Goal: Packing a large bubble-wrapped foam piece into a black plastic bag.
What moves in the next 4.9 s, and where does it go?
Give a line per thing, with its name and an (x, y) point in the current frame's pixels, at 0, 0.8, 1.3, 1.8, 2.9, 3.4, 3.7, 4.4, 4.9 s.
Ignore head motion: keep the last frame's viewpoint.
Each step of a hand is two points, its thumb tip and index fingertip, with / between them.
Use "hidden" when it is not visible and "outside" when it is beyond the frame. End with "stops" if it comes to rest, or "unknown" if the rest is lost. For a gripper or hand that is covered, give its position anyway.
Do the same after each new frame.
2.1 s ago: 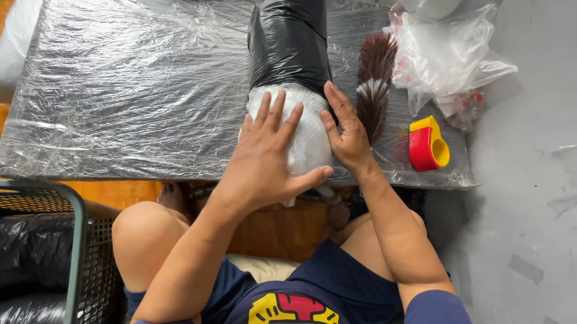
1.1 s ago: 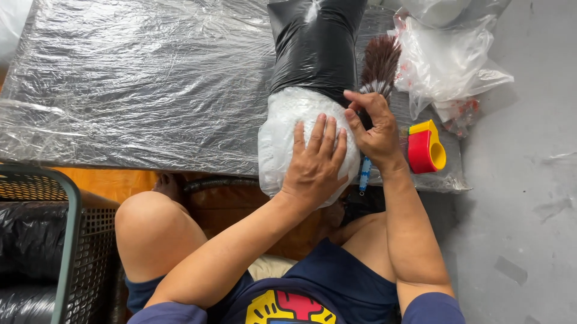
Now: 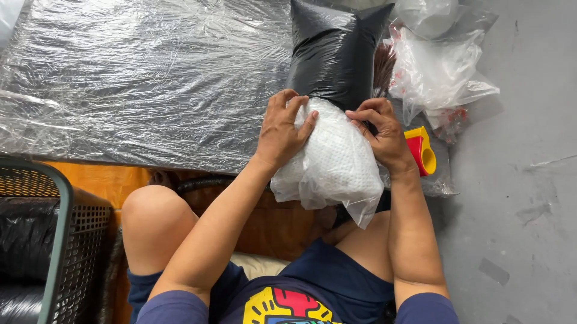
white wrapped foam roll half covered in black plastic: (329, 103) (327, 96) (313, 95) (313, 100) (309, 100) (322, 77) (318, 75) (308, 81) (301, 89)
left hand: (316, 115)/(307, 100) (303, 100)/(283, 80) (316, 130)/(291, 93) (322, 137)/(296, 100) (290, 80)/(262, 89) (308, 126)/(252, 34) (305, 117)/(251, 32) (291, 128)/(242, 56) (282, 138)/(252, 73)
right hand: (352, 122)/(346, 113) (363, 125)/(361, 112) (340, 110)/(348, 86) (326, 112)/(326, 98) (338, 84)/(329, 96) (320, 143)/(351, 100) (321, 127)/(338, 86) (313, 141)/(323, 105) (308, 143)/(316, 115)

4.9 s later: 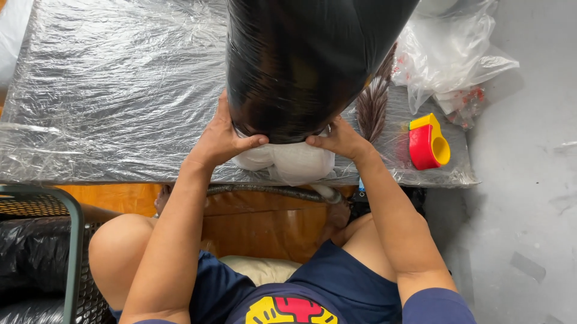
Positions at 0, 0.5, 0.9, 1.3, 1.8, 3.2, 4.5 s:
white wrapped foam roll half covered in black plastic: (290, 90) (286, 93) (276, 98) (284, 81) (284, 83) (279, 86) (256, 119)
left hand: (272, 144)/(236, 80) (254, 127)/(229, 81) (231, 92)/(248, 93) (252, 98)/(231, 92) (293, 125)/(229, 87) (273, 125)/(242, 90) (348, 165)/(339, 100)
right hand: (306, 145)/(313, 114) (312, 129)/(313, 101) (334, 102)/(316, 99) (330, 100)/(324, 100) (322, 108)/(318, 105) (308, 126)/(329, 106) (391, 108)/(357, 83)

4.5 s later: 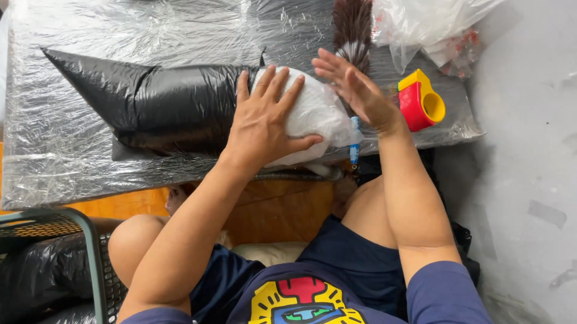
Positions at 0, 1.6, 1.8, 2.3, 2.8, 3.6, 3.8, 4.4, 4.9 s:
white wrapped foam roll half covered in black plastic: (221, 110) (262, 109) (214, 108) (209, 115) (214, 115) (218, 118) (222, 117) (205, 123) (218, 123)
black plastic bag: hidden (435, 245) (440, 261) (439, 251) (494, 201) (476, 169) (463, 147) (324, 99) (335, 87)
left hand: (323, 140)/(301, 75) (300, 116)/(302, 80) (315, 119)/(301, 81) (319, 119)/(307, 80) (322, 119)/(307, 79) (331, 124)/(312, 80) (324, 113)/(313, 76) (287, 93)/(298, 90) (328, 136)/(306, 85)
right hand: (348, 73)/(318, 53) (443, 215)/(450, 217) (423, 245)/(426, 246) (461, 241)/(464, 238) (530, 245)/(536, 246) unknown

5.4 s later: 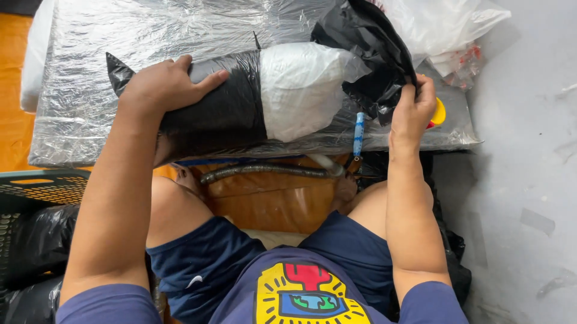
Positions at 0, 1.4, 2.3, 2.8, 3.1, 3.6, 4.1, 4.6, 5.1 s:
white wrapped foam roll half covered in black plastic: (242, 99) (244, 194) (218, 120) stops
black plastic bag: (371, 54) (294, 25) (243, 22) (272, 26) (271, 37) (267, 43) (269, 46) (260, 43) (267, 45)
left hand: (229, 75)/(186, 73) (218, 167)/(211, 132) (196, 23)/(200, 7) (224, 39)/(216, 34) (234, 66)/(230, 62) (236, 91)/(235, 87) (225, 89)/(226, 88) (216, 80)/(217, 80) (228, 85)/(220, 91)
right hand: (410, 85)/(407, 80) (342, 49)/(340, 48) (306, 26)/(301, 8) (347, 23)/(349, 15) (345, 44)/(341, 36) (344, 64)/(339, 67) (343, 76)/(348, 68) (363, 75)/(353, 65) (357, 78)/(360, 81)

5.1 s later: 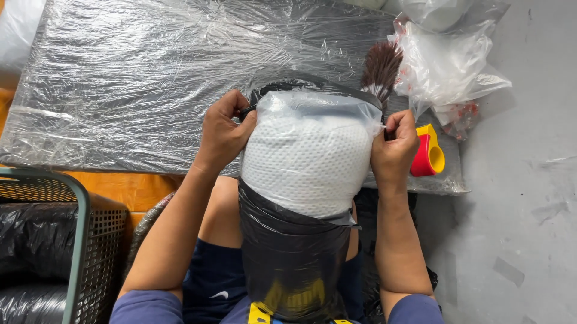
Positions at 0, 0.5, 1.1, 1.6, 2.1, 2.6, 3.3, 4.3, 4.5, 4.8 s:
black plastic bag: (311, 86) (308, 92) (313, 97) (315, 101) (318, 103) (322, 116) (313, 104) (295, 100) stops
left hand: (255, 112)/(245, 116) (249, 108)/(249, 110) (259, 113)/(251, 120) (279, 122)/(250, 131) (260, 125)/(247, 134) (262, 133)/(244, 140) (249, 120)/(248, 115) (247, 134)/(244, 128) (247, 132)/(244, 130) (244, 130)/(244, 128)
right hand: (384, 127)/(388, 131) (384, 125)/(380, 125) (374, 126)/(375, 133) (379, 124)/(378, 139) (379, 131)/(380, 143) (376, 155)/(386, 161) (368, 142)/(368, 141) (345, 148)/(350, 155) (346, 150)/(346, 157) (345, 150)/(346, 138)

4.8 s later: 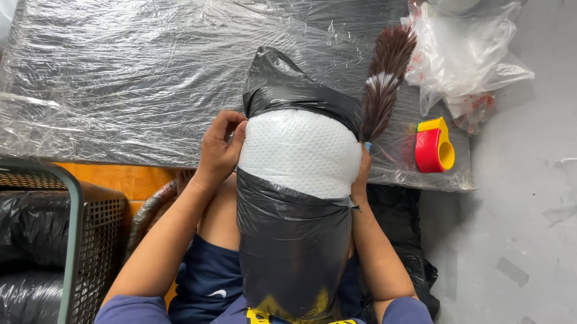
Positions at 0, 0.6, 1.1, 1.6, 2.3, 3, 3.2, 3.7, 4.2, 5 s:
black plastic bag: (298, 88) (294, 87) (294, 83) (290, 81) (294, 80) (295, 80) (298, 81) (294, 76) (295, 70) (292, 66)
left hand: (242, 124)/(243, 122) (241, 134)/(241, 121) (236, 120)/(234, 115) (237, 130)/(235, 119) (248, 127)/(241, 119) (229, 143)/(226, 136) (223, 142)/(226, 129) (248, 140)/(229, 138) (238, 133)/(237, 126) (253, 143)/(236, 139)
right hand: (350, 146)/(352, 132) (341, 153)/(351, 132) (336, 153)/(346, 132) (332, 153)/(346, 132) (333, 153)/(354, 129) (353, 149)/(363, 143) (369, 146)/(378, 134) (360, 147)/(372, 135) (366, 142)/(366, 128) (349, 137)/(359, 142)

